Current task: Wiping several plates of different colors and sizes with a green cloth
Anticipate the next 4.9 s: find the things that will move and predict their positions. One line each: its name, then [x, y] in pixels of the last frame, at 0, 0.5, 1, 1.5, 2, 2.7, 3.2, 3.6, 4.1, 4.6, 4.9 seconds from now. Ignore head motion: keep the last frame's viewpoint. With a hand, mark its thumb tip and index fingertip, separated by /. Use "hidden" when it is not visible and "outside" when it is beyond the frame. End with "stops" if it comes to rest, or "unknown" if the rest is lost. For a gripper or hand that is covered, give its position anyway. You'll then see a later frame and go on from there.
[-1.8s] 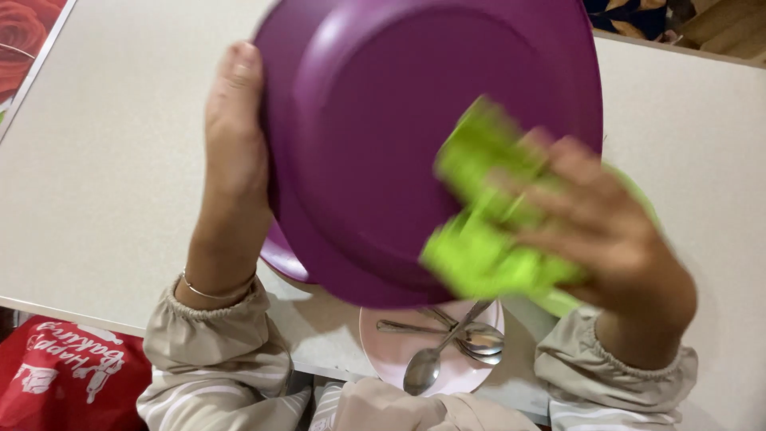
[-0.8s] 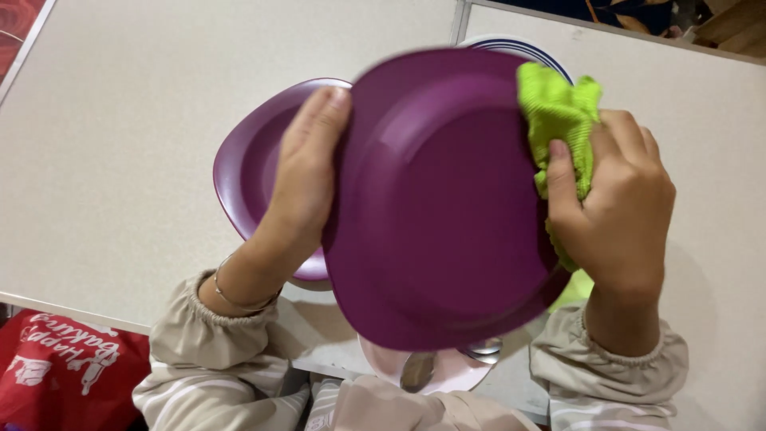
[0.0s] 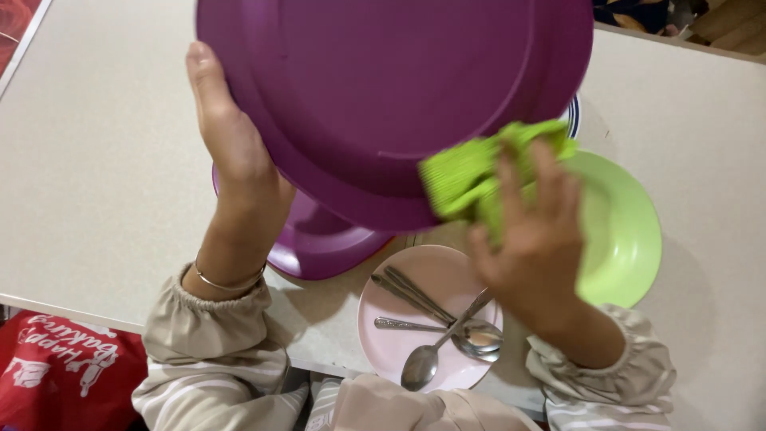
purple square plate: [395, 60] [435, 246] [449, 224] [444, 253] [452, 233] [444, 241] [447, 200] [430, 210] [446, 145] [435, 173] [433, 233]
green cloth: [485, 177] [477, 175] [408, 301] [424, 219] [389, 302] [427, 220] [386, 278] [477, 167] [400, 277] [504, 230] [506, 157]
left hand: [196, 50]/[246, 8] [405, 125]/[402, 144] [401, 112]/[409, 122] [422, 130]/[418, 150] [415, 120]/[415, 144] [417, 125]/[416, 144] [380, 92]/[386, 115] [378, 89]/[383, 113] [317, 58]/[363, 63] [312, 55]/[358, 77] [386, 109]/[387, 131]
right hand: [482, 216]/[502, 149] [483, 211]/[473, 148] [403, 350]/[380, 317] [419, 267]/[410, 204] [379, 349]/[374, 311] [399, 282]/[400, 210] [378, 337]/[366, 281] [458, 217]/[464, 149] [380, 312]/[380, 293] [527, 275]/[506, 240] [515, 188]/[503, 132]

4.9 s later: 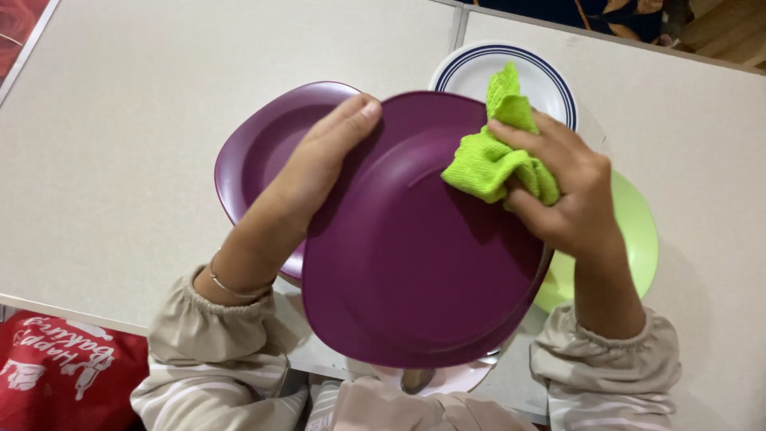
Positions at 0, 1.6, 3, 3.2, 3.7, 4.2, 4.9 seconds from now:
purple square plate: [429, 230] [574, 128] [417, 185] [395, 188] [349, 166] [350, 110] [363, 75]
purple square plate: [273, 158] [273, 158] [223, 179] [184, 177] [155, 177] [166, 182] [245, 190]
green cloth: [500, 153] [709, 263] [502, 188] [484, 197] [444, 216] [424, 190] [444, 202]
orange round plate: hidden hidden [312, 220] [282, 205] [261, 194] [273, 201] [327, 269]
left hand: [379, 107]/[381, 129] [313, 122]/[279, 66] [158, 166]/[143, 141] [122, 175]/[112, 160] [87, 185]/[78, 179] [95, 191]/[91, 181] [181, 166]/[183, 145]
right hand: [510, 184]/[497, 129] [708, 221]/[706, 242] [469, 165]/[477, 139] [445, 184]/[460, 148] [424, 176]/[436, 172] [416, 148]/[424, 149] [407, 179]/[432, 178]

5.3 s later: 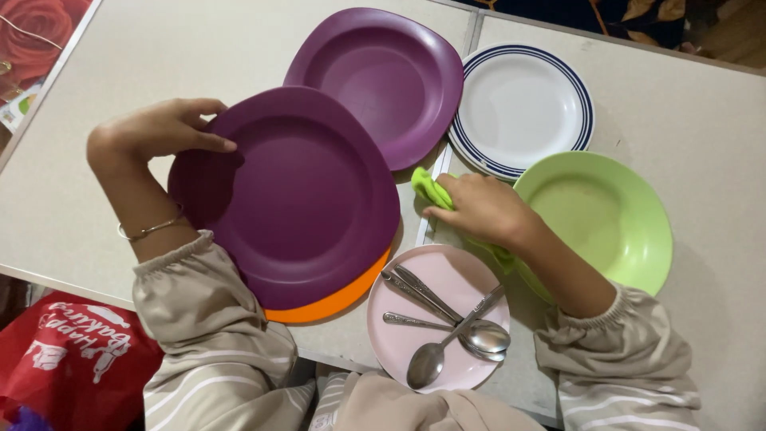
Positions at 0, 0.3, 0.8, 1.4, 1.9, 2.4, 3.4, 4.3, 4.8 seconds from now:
purple square plate: [285, 195] [287, 184] [398, 144] [494, 200] [487, 163] [473, 141] [479, 177] [507, 167] [492, 176]
green cloth: [437, 195] [463, 212] [732, 185] [483, 213] [507, 233] [493, 234] [557, 188] [480, 265] [512, 196]
left hand: [234, 146]/[228, 141] [220, 139]/[232, 124] [283, 98]/[290, 57] [391, 133]/[405, 109] [388, 125]/[399, 86] [378, 126]/[379, 73] [402, 144]/[408, 91] [396, 138]/[408, 95] [412, 157]/[427, 110]
right hand: [425, 212]/[444, 197] [454, 238]/[461, 210] [751, 192]/[683, 121] [502, 291]/[565, 177] [543, 307]/[502, 261] [487, 300]/[474, 254] [546, 202]/[555, 205] [516, 314]/[480, 299] [515, 218]/[515, 193]

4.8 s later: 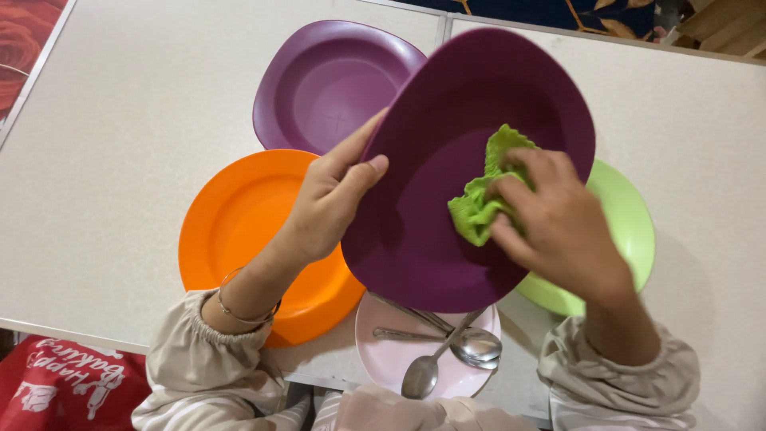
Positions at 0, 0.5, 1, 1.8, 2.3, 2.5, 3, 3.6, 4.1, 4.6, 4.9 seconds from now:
purple square plate: [467, 174] [483, 189] [462, 130] [475, 169] [471, 182] [480, 181] [474, 203] [467, 189] [433, 119] [407, 193] [457, 220]
green cloth: [491, 192] [527, 159] [457, 189] [473, 151] [412, 229] [458, 172] [407, 230] [511, 115] [434, 203] [538, 181] [570, 215]
left hand: [382, 161]/[395, 112] [398, 173]/[411, 123] [346, 144]/[337, 87] [371, 166]/[377, 108] [380, 169]/[390, 114] [381, 171]/[391, 115] [391, 178]/[404, 127] [358, 155]/[370, 100] [290, 110]/[300, 62] [281, 102]/[312, 100] [297, 115]/[322, 102]
right hand: [495, 213]/[493, 188] [570, 155]/[561, 137] [445, 232]/[423, 205] [472, 203]/[448, 165] [417, 285]/[380, 262] [458, 237]/[430, 202] [420, 277]/[384, 260] [510, 181]/[489, 144] [446, 247]/[416, 237] [529, 236]/[534, 221] [599, 267]/[573, 239]

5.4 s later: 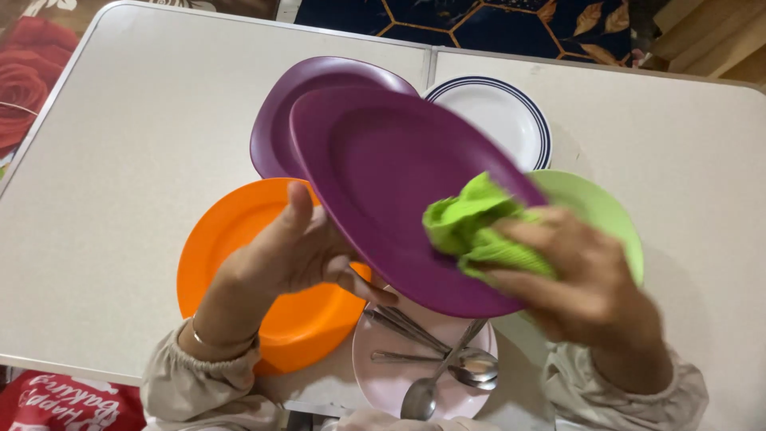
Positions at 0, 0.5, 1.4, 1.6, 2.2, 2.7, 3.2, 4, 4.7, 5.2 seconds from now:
purple square plate: [416, 201] [435, 195] [391, 121] [377, 106] [373, 129] [395, 145] [430, 202] [510, 300] [413, 183] [402, 194]
green cloth: [485, 230] [451, 334] [433, 246] [439, 218] [538, 142] [570, 153] [619, 166] [588, 153] [548, 172] [531, 233]
left hand: [310, 181]/[408, 205] [375, 213]/[408, 238] [348, 217]/[341, 212] [342, 217]/[340, 207] [318, 249]/[304, 249] [287, 247]/[267, 256] [292, 276]/[283, 271] [359, 263]/[376, 252] [287, 212]/[286, 187] [279, 187]/[272, 195]
right hand: [496, 281]/[494, 262] [514, 369]/[476, 363] [421, 289]/[417, 264] [436, 248]/[437, 232] [536, 153]/[543, 140] [575, 142]/[571, 171] [614, 173]/[621, 173] [598, 176]/[599, 182] [533, 190]/[554, 188] [510, 244]/[524, 244]

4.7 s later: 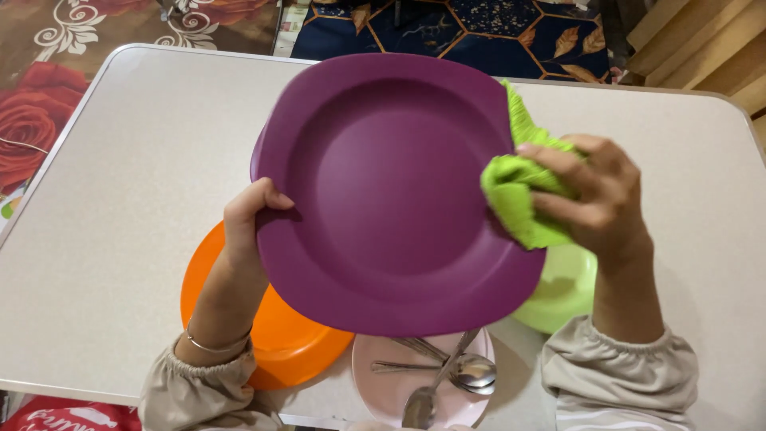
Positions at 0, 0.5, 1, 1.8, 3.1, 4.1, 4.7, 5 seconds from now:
purple square plate: [401, 194] [393, 207] [396, 200] [388, 156] [414, 170] [452, 241] [443, 221] [459, 266]
green cloth: [527, 182] [513, 239] [523, 240] [542, 168] [443, 238] [479, 167] [492, 224] [441, 225]
left hand: [283, 224]/[282, 200] [275, 202]/[269, 210] [281, 239]/[273, 236] [333, 212]/[323, 221] [350, 223]/[332, 224] [400, 263]/[419, 239] [379, 246]/[378, 246] [396, 260]/[390, 259]
right hand: [514, 199]/[533, 196] [495, 250]/[507, 249] [508, 275]/[515, 259] [509, 196]/[535, 184] [468, 268]/[441, 239] [479, 203]/[476, 178] [493, 244]/[504, 244] [452, 260]/[445, 234]

